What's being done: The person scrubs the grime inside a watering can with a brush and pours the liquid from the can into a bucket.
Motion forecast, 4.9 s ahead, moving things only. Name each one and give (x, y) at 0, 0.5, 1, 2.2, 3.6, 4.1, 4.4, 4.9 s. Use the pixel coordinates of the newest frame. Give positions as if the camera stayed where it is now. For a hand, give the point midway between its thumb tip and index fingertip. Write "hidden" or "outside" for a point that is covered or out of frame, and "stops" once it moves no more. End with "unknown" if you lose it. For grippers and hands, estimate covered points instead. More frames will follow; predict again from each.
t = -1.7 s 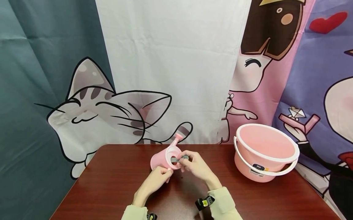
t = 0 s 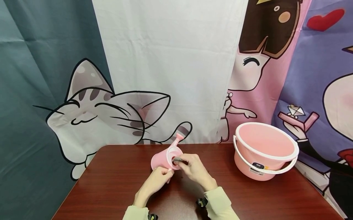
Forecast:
right hand: (174, 164) (175, 162) (176, 160) (177, 160) (177, 160) (173, 162) (174, 162) (181, 161)

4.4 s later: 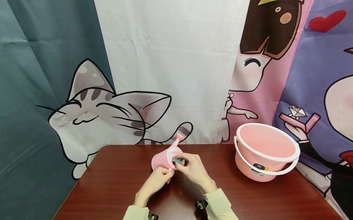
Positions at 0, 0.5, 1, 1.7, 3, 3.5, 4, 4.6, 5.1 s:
right hand: (175, 162) (181, 161) (175, 162) (178, 161) (182, 160) (183, 160) (185, 160) stops

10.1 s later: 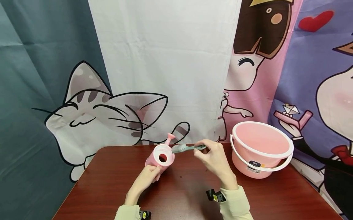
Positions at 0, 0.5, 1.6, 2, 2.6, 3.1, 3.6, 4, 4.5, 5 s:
grey-green brush: (189, 148) (199, 145) (198, 152) (193, 156) (188, 161) (191, 156) stops
left hand: (158, 176) (157, 175) (153, 173) (152, 173) (151, 172) (149, 172) (148, 171) stops
right hand: (196, 150) (201, 147) (199, 155) (196, 162) (193, 167) (195, 162) (220, 138) (253, 128) (274, 125) (281, 127)

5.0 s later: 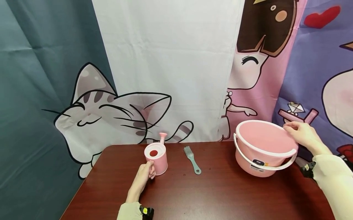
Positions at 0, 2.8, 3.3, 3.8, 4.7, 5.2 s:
pink watering can: (157, 158) (226, 116) (236, 112) (244, 113) (256, 113) (267, 110)
left hand: (151, 169) (229, 130) (240, 128) (245, 130) (249, 130) (252, 125)
right hand: (285, 126) (287, 134) stops

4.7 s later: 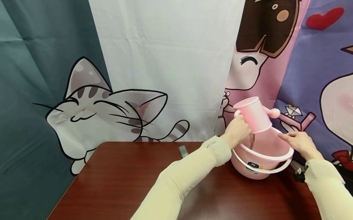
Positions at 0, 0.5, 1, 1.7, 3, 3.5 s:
pink watering can: (253, 115) (264, 112) (279, 109) (284, 107) (281, 109) (275, 109)
left hand: (245, 132) (248, 127) (257, 117) (260, 115) (257, 117) (253, 118)

